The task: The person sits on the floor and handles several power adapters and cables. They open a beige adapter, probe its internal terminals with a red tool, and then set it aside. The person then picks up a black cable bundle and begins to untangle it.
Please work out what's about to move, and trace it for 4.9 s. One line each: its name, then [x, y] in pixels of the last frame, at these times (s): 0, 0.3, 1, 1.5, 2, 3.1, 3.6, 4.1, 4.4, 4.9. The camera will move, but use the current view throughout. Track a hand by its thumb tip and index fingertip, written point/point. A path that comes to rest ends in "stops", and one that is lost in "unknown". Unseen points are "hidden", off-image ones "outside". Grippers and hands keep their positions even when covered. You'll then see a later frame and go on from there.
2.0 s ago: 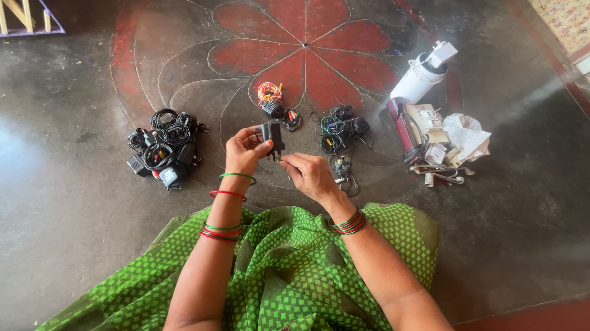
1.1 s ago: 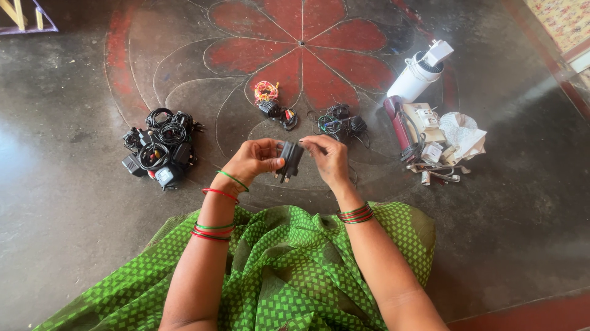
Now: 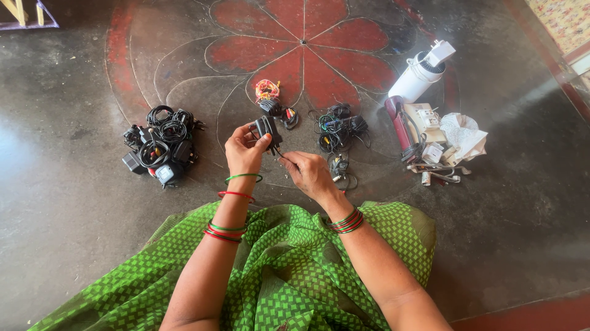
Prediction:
black power adapter with cord: [267, 131] [269, 131] [279, 152] [288, 164] [275, 127] [275, 145] [288, 162] [275, 134] [269, 133] [276, 145]
left hand: [268, 135]/[258, 124] [271, 137]/[258, 122] [279, 158]/[273, 140] [281, 167]/[285, 156] [268, 132]/[267, 124] [275, 155]/[269, 134] [281, 167]/[287, 153] [269, 137]/[268, 129] [270, 139]/[261, 124] [275, 153]/[271, 131]
right hand: [281, 160]/[284, 157] [281, 160]/[284, 158] [290, 159]/[295, 155] [303, 148]/[301, 145] [285, 159]/[284, 157] [291, 154]/[292, 150] [299, 146]/[295, 144] [284, 164]/[282, 163] [277, 168]/[278, 164] [292, 155]/[295, 152]

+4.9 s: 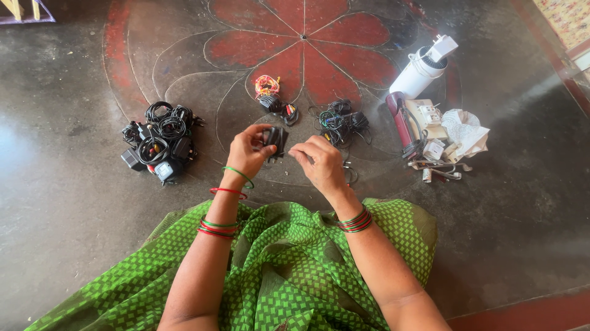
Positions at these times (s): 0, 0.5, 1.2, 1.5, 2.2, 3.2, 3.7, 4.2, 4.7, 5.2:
black power adapter with cord: [275, 142] [285, 154] [284, 155] [283, 153] [282, 154] [284, 153] [286, 149] [296, 154] [294, 152] [291, 152]
left hand: [274, 150]/[270, 128] [282, 159]/[287, 138] [273, 136]/[290, 143] [289, 155]/[291, 148] [285, 149]/[289, 151] [278, 137]/[290, 148] [296, 147]/[295, 149] [308, 151]/[297, 149] [301, 147]/[298, 144] [293, 144]/[295, 146]
right hand: [291, 152]/[295, 149] [295, 148]/[299, 145] [302, 143]/[299, 140] [303, 144]/[299, 141] [301, 152]/[298, 144] [300, 155]/[297, 140] [298, 154]/[298, 141] [307, 148]/[303, 144] [303, 149]/[303, 142] [301, 147]/[300, 147]

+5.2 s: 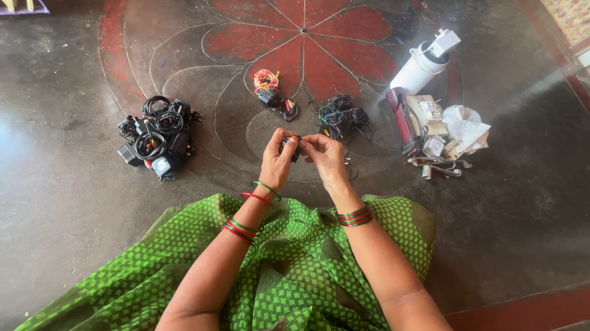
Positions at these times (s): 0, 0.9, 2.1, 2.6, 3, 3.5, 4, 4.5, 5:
black power adapter with cord: [291, 147] [295, 146] [161, 132] [228, 133] [228, 133] [226, 131] [211, 122] stops
small yellow-beige adapter with black cable and red and white plugs: hidden hidden [334, 156] [334, 156] [334, 156] [334, 156] [335, 154] [307, 134] [305, 142]
left hand: [293, 140]/[295, 141] [299, 139]/[299, 136] [116, 148]/[146, 136] [154, 138]/[167, 131] [256, 149]/[250, 141] [251, 164]/[243, 146] [260, 159]/[248, 145] [292, 142]/[288, 128] [296, 145]/[300, 137]
right hand: [301, 143]/[301, 142] [307, 141]/[306, 144] [290, 165]/[287, 153] [286, 189]/[285, 179] [286, 191]/[285, 182] [348, 136]/[351, 131] [331, 161]/[336, 147] [312, 148]/[308, 127] [314, 154]/[308, 131]

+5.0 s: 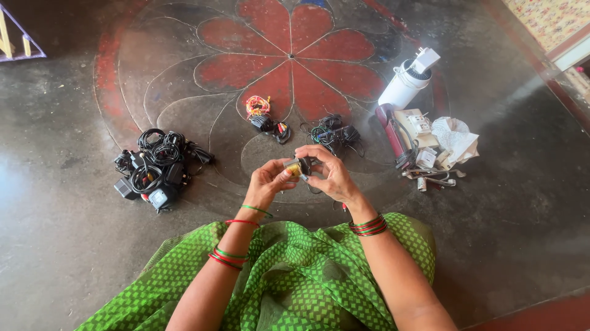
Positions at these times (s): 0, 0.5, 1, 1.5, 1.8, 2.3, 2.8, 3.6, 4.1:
small yellow-beige adapter with black cable and red and white plugs: [296, 168] [298, 165] [294, 162] [281, 156] [260, 149] [261, 151] [254, 164] [267, 169] [272, 170]
left hand: [288, 170]/[292, 162] [289, 170]/[289, 167] [289, 169]/[289, 157] [277, 164]/[272, 151] [257, 154]/[254, 146] [254, 154]/[254, 145] [231, 151]/[252, 144] [244, 156]/[265, 152] [256, 156]/[274, 153]
right hand: [306, 179]/[299, 157] [306, 171]/[300, 148] [304, 165]/[306, 148] [331, 147]/[331, 140] [339, 168]/[339, 165] [334, 189]/[332, 185] [297, 157]/[297, 154] [282, 177]/[284, 172] [285, 177]/[290, 175]

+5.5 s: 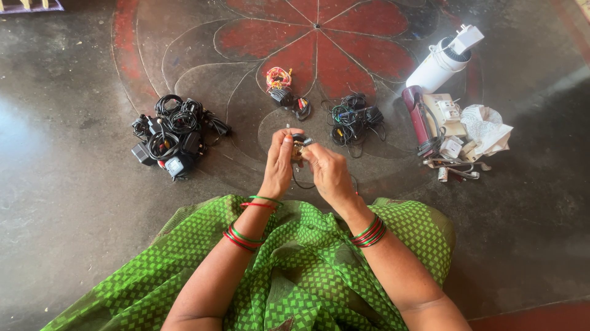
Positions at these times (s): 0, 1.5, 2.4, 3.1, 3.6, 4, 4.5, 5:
small yellow-beige adapter with black cable and red and white plugs: [298, 147] [291, 152] [294, 148] [285, 161] [283, 159] [286, 156] [282, 159] [283, 161]
left hand: [287, 137]/[300, 133] [266, 139]/[294, 139] [279, 131]/[298, 132] [260, 130]/[286, 149] [246, 131]/[276, 152] [264, 133]/[283, 146] [230, 134]/[282, 146] [233, 136]/[280, 148]
right hand: [305, 151]/[305, 149] [298, 158]/[297, 166] [305, 155]/[303, 170] [294, 165]/[294, 178] [292, 169]/[294, 166] [302, 163]/[303, 180] [297, 167]/[297, 183] [293, 170]/[294, 174]

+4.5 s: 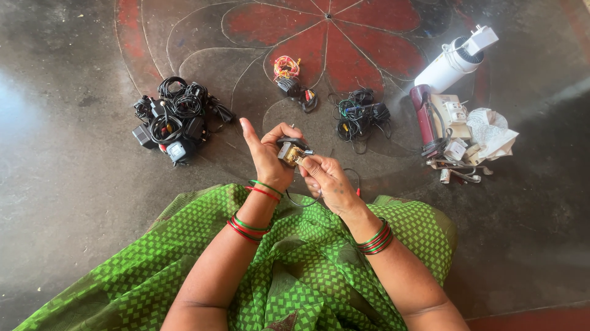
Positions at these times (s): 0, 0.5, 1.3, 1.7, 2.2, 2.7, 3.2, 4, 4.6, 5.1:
small yellow-beige adapter with black cable and red and white plugs: [291, 152] [292, 154] [293, 151] [297, 150] [293, 152] [299, 153] [274, 143] [284, 147] stops
left hand: [239, 123]/[292, 138] [242, 125]/[289, 140] [245, 126]/[287, 143] [247, 121]/[292, 140] [244, 127]/[286, 143] [249, 124]/[292, 144] [228, 119]/[266, 133] [235, 119]/[277, 133] [228, 117]/[269, 133] [236, 118]/[274, 133]
right hand: [306, 161]/[306, 177] [303, 164]/[303, 168] [311, 159]/[306, 176] [313, 160]/[309, 176] [312, 161]/[307, 177] [312, 167]/[311, 174] [329, 158]/[317, 165] [306, 166]/[300, 162] [312, 160]/[309, 151] [305, 166]/[305, 167]

